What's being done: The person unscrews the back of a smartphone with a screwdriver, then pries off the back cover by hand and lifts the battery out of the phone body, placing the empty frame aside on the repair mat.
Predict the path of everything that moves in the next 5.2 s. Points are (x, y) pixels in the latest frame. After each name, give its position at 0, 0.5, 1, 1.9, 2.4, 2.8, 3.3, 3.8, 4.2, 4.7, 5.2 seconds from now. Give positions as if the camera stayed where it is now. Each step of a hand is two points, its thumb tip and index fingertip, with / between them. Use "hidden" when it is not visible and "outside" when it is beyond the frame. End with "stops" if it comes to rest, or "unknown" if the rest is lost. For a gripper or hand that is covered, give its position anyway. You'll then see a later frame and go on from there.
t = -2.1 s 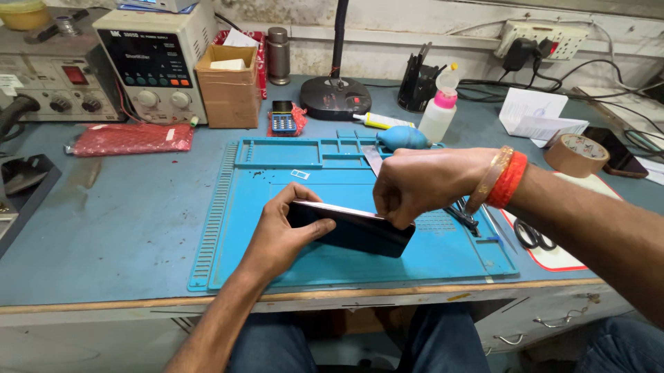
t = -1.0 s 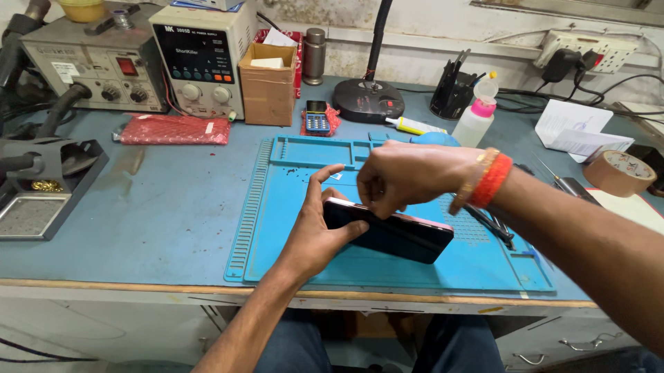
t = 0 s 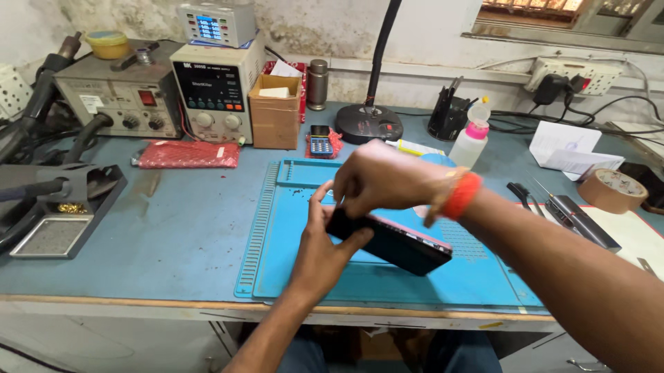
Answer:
black smartphone body: (390, 242) (382, 234) (394, 242) (395, 252) (390, 269) (389, 268) (384, 209) (380, 227) (359, 241) (383, 263) (386, 266)
pink phone back frame: (396, 227) (388, 205) (400, 216) (397, 229) (396, 256) (395, 252) (403, 158) (396, 215) (365, 238) (383, 257) (387, 261)
left hand: (370, 235)/(328, 178) (405, 254)/(370, 176) (401, 265)/(385, 183) (391, 266)/(399, 213) (392, 274)/(393, 256) (391, 275)/(395, 251) (382, 209)/(377, 165) (346, 205)/(345, 180) (328, 202)/(325, 181) (365, 268)/(364, 215) (340, 297)/(355, 239)
right hand: (354, 209)/(339, 202) (421, 230)/(407, 208) (430, 239)/(412, 224) (447, 244)/(435, 229) (451, 269)/(440, 263) (451, 267)/(430, 258) (447, 225)/(432, 209) (398, 257)/(387, 226) (379, 294)/(369, 245) (414, 300)/(397, 258) (414, 299)/(401, 254)

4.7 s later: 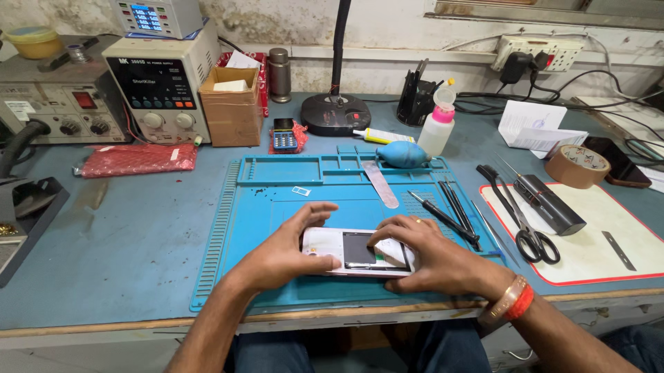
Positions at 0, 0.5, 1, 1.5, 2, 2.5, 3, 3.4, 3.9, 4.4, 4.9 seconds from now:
black smartphone body: (358, 257) (362, 259) (362, 264) (355, 264) (347, 266) (347, 269) (343, 274) (365, 260) stops
silver metal tweezers: (494, 230) (494, 230) (494, 230) (494, 230) (494, 230) (494, 230) (494, 230) (494, 230) (494, 230) (499, 235) (534, 187)
left hand: (339, 264)/(337, 208) (316, 295)/(330, 234) (320, 282)/(322, 226) (323, 278)/(325, 221) (325, 271)/(323, 205) (323, 272)/(321, 200) (323, 285)/(322, 203) (321, 291)/(329, 221) (318, 284)/(325, 214) (318, 279)/(324, 216) (322, 278)/(327, 215)
right hand: (392, 291)/(373, 250) (392, 290)/(376, 246) (397, 276)/(382, 234) (366, 281)/(361, 269) (370, 282)/(347, 271) (361, 282)/(340, 270) (354, 282)/(346, 272) (397, 243)/(392, 236) (478, 209)/(480, 202) (489, 218)/(499, 218) (542, 184)/(552, 169)

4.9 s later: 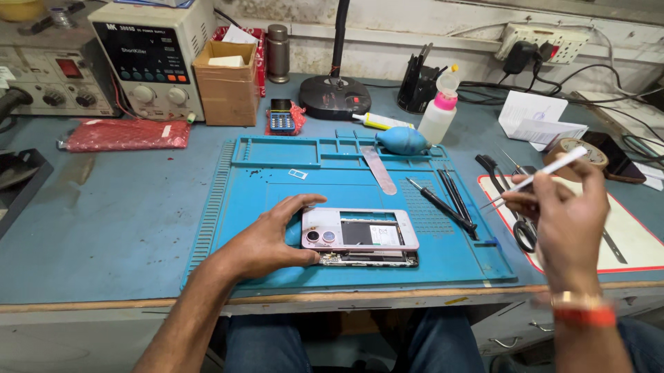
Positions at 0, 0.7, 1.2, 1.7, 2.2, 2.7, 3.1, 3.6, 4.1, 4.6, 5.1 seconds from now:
pink phone back frame: (359, 229) (360, 229) (360, 229) (359, 229) (360, 229) (359, 228) (360, 229) (363, 212) (351, 193) (313, 133) (291, 151)
silver metal tweezers: (536, 176) (402, 290) (387, 293) (373, 306) (384, 295) (373, 305) (387, 305) (428, 299) (465, 297) (503, 262) (489, 257)
left hand: (316, 263)/(323, 200) (315, 266)/(324, 201) (317, 266)/(323, 199) (316, 266)/(324, 197) (317, 267)/(324, 198) (316, 266)/(322, 195) (318, 263)/(322, 194) (312, 218)/(311, 192) (298, 200)/(296, 177) (263, 151)/(260, 138) (247, 147)/(242, 142)
right hand: (540, 177)/(551, 162) (403, 291)/(416, 283) (383, 295)/(392, 288) (366, 309)/(373, 300) (381, 294)/(388, 283) (367, 306)/(375, 297) (381, 306)/(391, 298) (425, 299)/(432, 292) (458, 293)/(467, 286) (498, 256)/(505, 250) (483, 259)/(490, 252)

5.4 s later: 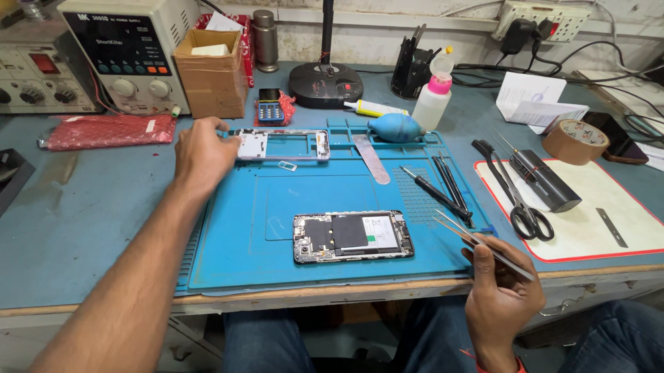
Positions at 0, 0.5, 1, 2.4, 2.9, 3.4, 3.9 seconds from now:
silver metal tweezers: (485, 245) (501, 236) (434, 268) (402, 262) (424, 261) (389, 188) (345, 197)
left hand: (239, 138)/(224, 125) (349, 272)/(344, 209) (344, 270)/(341, 205) (347, 271)/(341, 209) (317, 221)/(320, 193) (303, 215)/(306, 198) (297, 216)/(288, 181)
right hand: (481, 246)/(489, 237) (520, 239)/(508, 232) (431, 273)/(433, 254) (394, 261)/(397, 250) (396, 252)/(396, 239) (375, 200)/(365, 195) (348, 211)/(334, 217)

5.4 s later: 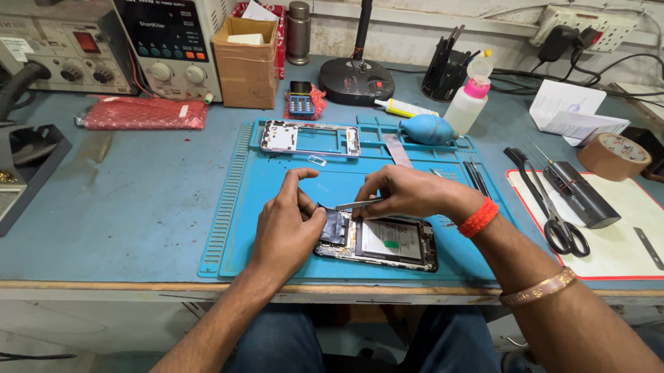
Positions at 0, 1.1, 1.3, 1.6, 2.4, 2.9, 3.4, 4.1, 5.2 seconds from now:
black smartphone body: (375, 240) (376, 242) (376, 241) (375, 241) (377, 216) (358, 220) (357, 252) stops
silver metal tweezers: (368, 202) (441, 166) (468, 196) (462, 214) (453, 221) stops
left hand: (320, 210)/(313, 174) (322, 211)/(319, 179) (326, 211)/(321, 181) (327, 209)/(321, 181) (353, 204)/(291, 158) (356, 207)/(349, 187) (356, 212)/(359, 204) (351, 214)/(361, 207) (362, 220)/(366, 208)
right hand: (361, 220)/(356, 214) (441, 171)/(426, 159) (468, 198)/(465, 184) (458, 207)/(462, 187) (390, 251)/(394, 180) (352, 267)/(393, 197) (382, 243)/(382, 208) (381, 246)/(378, 220) (383, 246)/(377, 223)

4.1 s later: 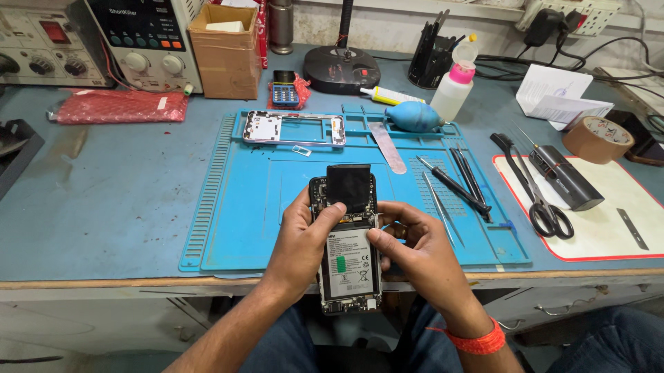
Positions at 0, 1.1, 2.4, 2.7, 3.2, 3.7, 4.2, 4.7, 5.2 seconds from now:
left hand: (339, 204)/(349, 196) (350, 210)/(354, 198) (353, 215)/(357, 203) (354, 216)/(358, 202) (352, 216)/(354, 202) (354, 215)/(355, 200) (356, 219)/(357, 203) (355, 216)/(355, 198) (353, 214)/(354, 199)

